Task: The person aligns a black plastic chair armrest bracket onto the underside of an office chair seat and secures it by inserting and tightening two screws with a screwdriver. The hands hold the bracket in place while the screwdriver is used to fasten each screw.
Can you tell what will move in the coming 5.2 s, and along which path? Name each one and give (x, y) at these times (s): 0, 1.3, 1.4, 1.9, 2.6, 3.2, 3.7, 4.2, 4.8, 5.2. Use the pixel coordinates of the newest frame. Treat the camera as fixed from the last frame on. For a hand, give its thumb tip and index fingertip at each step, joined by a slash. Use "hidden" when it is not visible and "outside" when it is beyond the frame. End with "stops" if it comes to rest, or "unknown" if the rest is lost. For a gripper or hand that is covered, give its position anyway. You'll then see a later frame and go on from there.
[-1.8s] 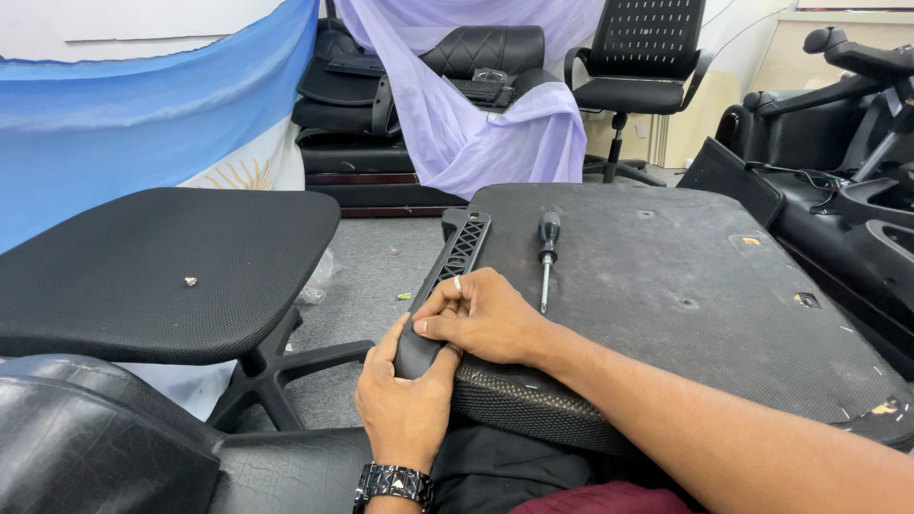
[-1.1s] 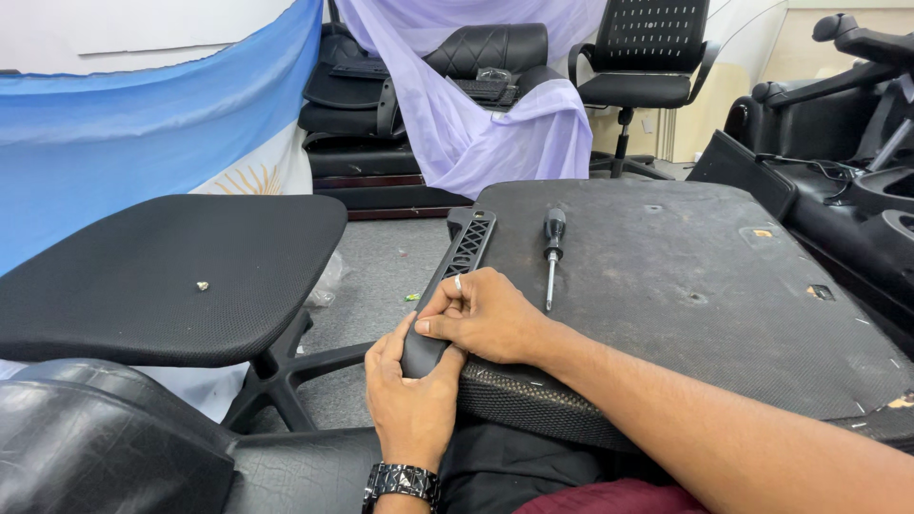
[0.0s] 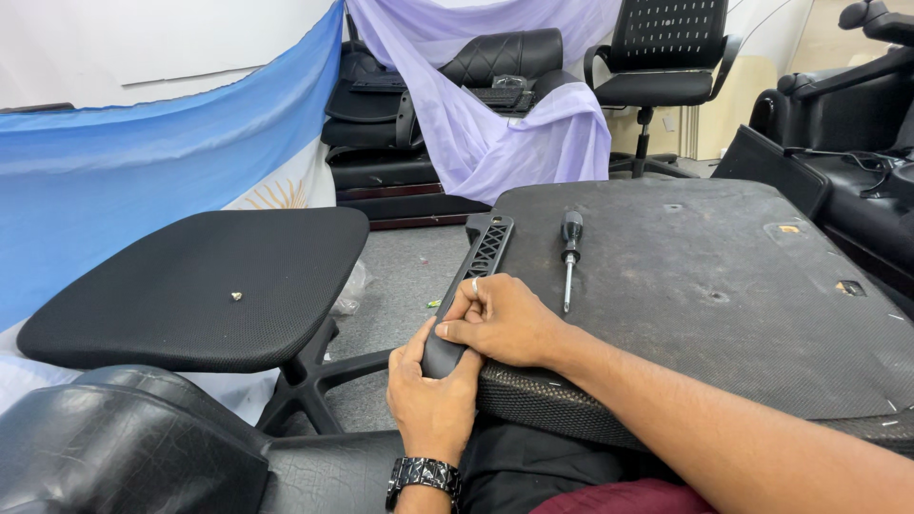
black plastic armrest bracket: (470, 276) (472, 278) (472, 277) (475, 271) (479, 272) (477, 271) (477, 273) (478, 273) (483, 276) (486, 287)
left hand: (478, 346)/(432, 318) (483, 350)/(433, 323) (482, 351)/(432, 326) (481, 351)/(431, 323) (482, 351)/(434, 324) (482, 353)/(432, 327) (478, 353)/(431, 326) (482, 350)/(432, 325) (462, 335)/(444, 319) (511, 357)/(472, 295)
right hand: (445, 332)/(456, 328) (451, 336)/(452, 333) (451, 336)/(456, 336) (448, 338)/(455, 329) (447, 339)/(470, 334) (458, 340)/(453, 329) (454, 340)/(452, 333) (447, 337)/(453, 327) (466, 295)/(482, 298) (545, 262)/(554, 254)

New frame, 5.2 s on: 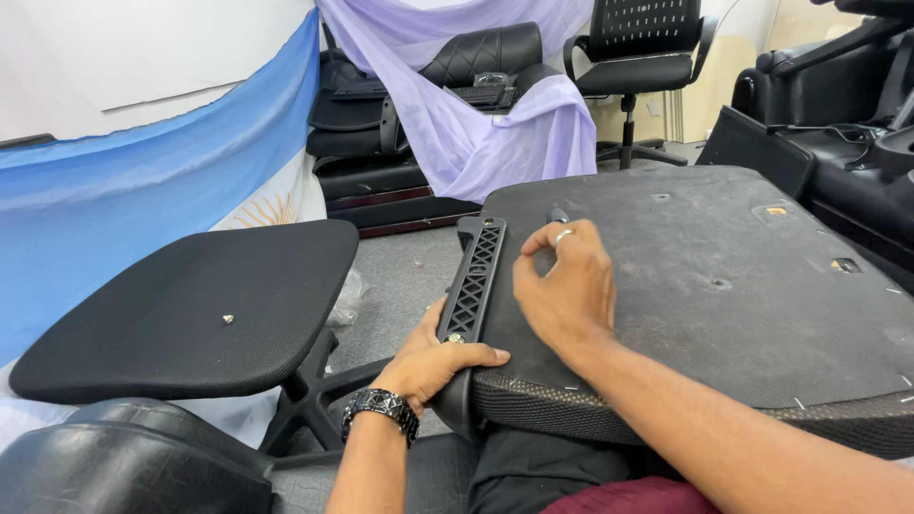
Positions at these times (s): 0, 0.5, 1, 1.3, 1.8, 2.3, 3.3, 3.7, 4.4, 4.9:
black-handled screwdriver: (557, 217) (571, 241) (626, 249) (620, 247) (585, 233) (600, 236) (568, 228) (561, 226) (570, 232) (570, 230)
black plastic armrest bracket: (470, 291) (473, 290) (504, 287) (506, 287) (482, 295) (478, 301) (468, 300) stops
worn black chair seat with staples: (693, 290) (693, 290) (726, 319) (723, 319) (701, 306) (694, 307) (675, 294) (669, 291) (667, 299) (673, 293)
left hand: (497, 359)/(458, 300) (503, 361)/(460, 300) (529, 368)/(498, 297) (531, 369)/(494, 300) (510, 374)/(472, 304) (504, 377)/(466, 311) (500, 377)/(462, 310) (496, 375)/(457, 313) stops
right hand: (526, 263)/(534, 254) (590, 256)/(590, 236) (640, 267)/(643, 241) (632, 259)/(647, 238) (603, 238)/(620, 220) (613, 234)/(632, 219) (588, 223)/(604, 202) (582, 220)/(597, 200) (589, 222)/(602, 204) (589, 221)/(603, 202)

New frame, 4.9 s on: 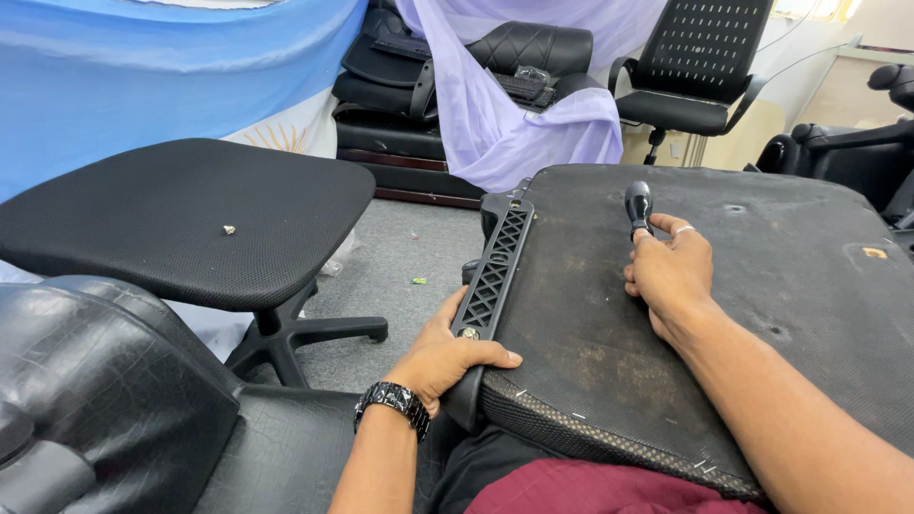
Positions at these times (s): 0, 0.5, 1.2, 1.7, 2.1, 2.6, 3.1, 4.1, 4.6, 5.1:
black-handled screwdriver: (640, 228) (643, 230) (639, 220) (679, 244) (690, 250) (651, 246) (654, 240) (614, 214) (576, 196) (526, 203)
black plastic armrest bracket: (490, 278) (492, 273) (508, 276) (519, 276) (527, 273) (503, 273) (505, 271) (518, 274) stops
worn black chair seat with staples: (734, 318) (731, 320) (750, 326) (761, 338) (772, 340) (757, 332) (689, 316) (739, 325) stops
left hand: (508, 361)/(471, 292) (512, 356)/(485, 287) (521, 357)/(487, 285) (532, 358)/(495, 285) (538, 355)/(501, 283) (520, 354)/(479, 285) (535, 361)/(471, 282) (532, 365)/(488, 272) stops
right hand: (636, 231)/(652, 216) (639, 233)/(655, 218) (642, 223)/(642, 220) (692, 214)/(668, 239) (696, 218)/(679, 246) (657, 217)/(646, 243) (668, 217)/(646, 238) (624, 193)/(657, 154) (556, 194)/(685, 52) (517, 174)/(575, 33)

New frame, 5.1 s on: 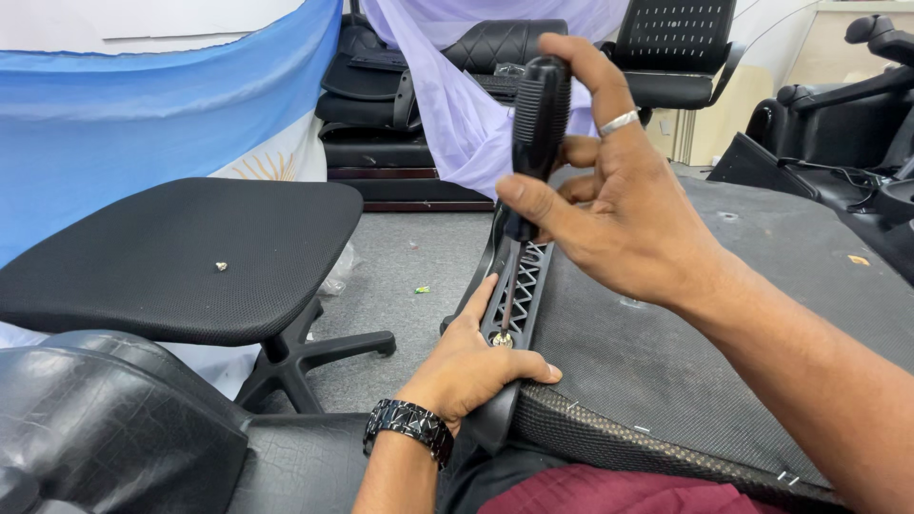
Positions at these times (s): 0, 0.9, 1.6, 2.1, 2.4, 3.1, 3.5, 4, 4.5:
black-handled screwdriver: (523, 217) (511, 213) (518, 217) (519, 216) (513, 219) (497, 226) (496, 227) (502, 223) (505, 219)
left hand: (550, 378)/(493, 281) (547, 378)/(491, 288) (541, 373)/(497, 286) (534, 369)/(497, 282) stops
right hand: (510, 188)/(552, 42) (483, 150)/(525, 81) (509, 146)/(537, 82) (511, 156)/(547, 81) (510, 168)/(541, 83) (474, 166)/(499, 82) (471, 171)/(500, 91) (479, 164)/(505, 98) (483, 150)/(509, 91)

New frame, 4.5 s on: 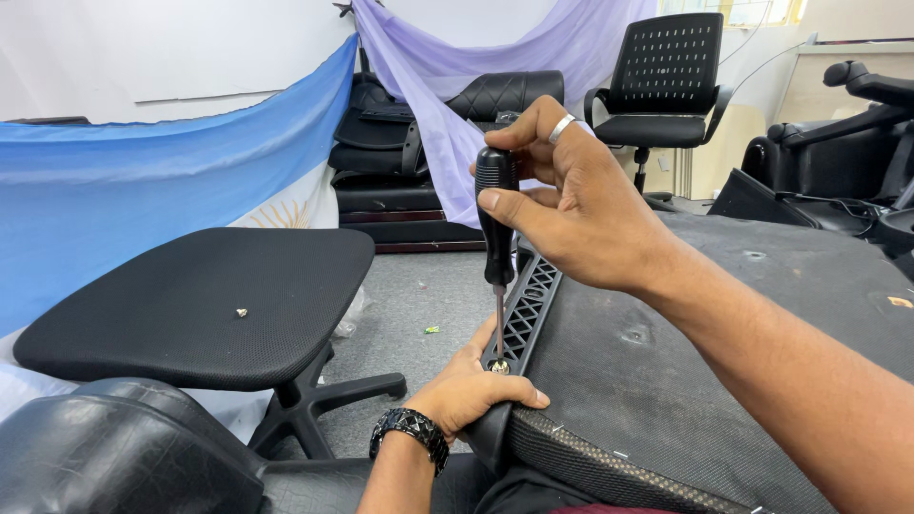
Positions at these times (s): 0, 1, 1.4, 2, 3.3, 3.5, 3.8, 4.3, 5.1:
right hand: (476, 205)/(498, 153) (472, 209)/(496, 149) (475, 201)/(497, 148) (470, 216)/(501, 158) stops

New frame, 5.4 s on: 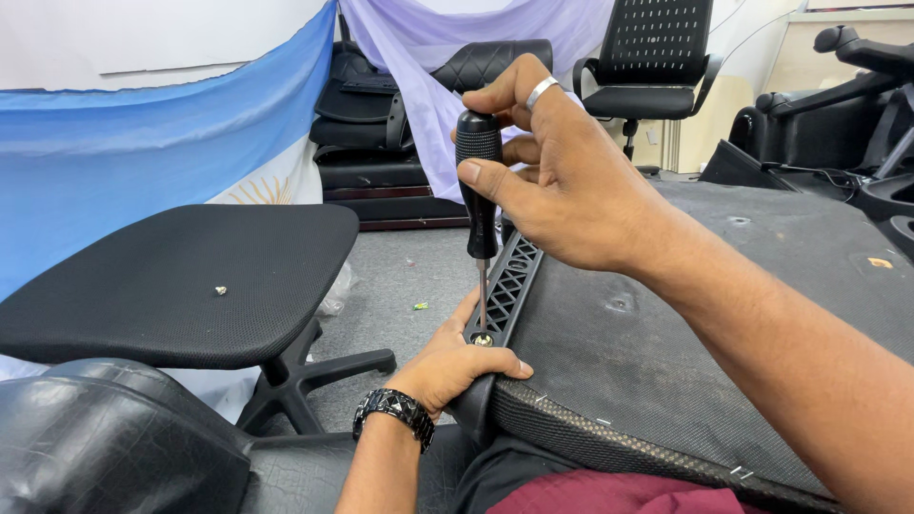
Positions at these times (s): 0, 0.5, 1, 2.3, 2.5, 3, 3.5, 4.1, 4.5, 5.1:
right hand: (453, 177)/(475, 114) (459, 178)/(489, 120) (457, 179)/(484, 123) (460, 180)/(482, 123) (464, 189)/(486, 125) (459, 167)/(474, 115) (462, 155)/(483, 119) (450, 171)/(475, 125) (462, 180)/(470, 114) (467, 191)/(474, 120)

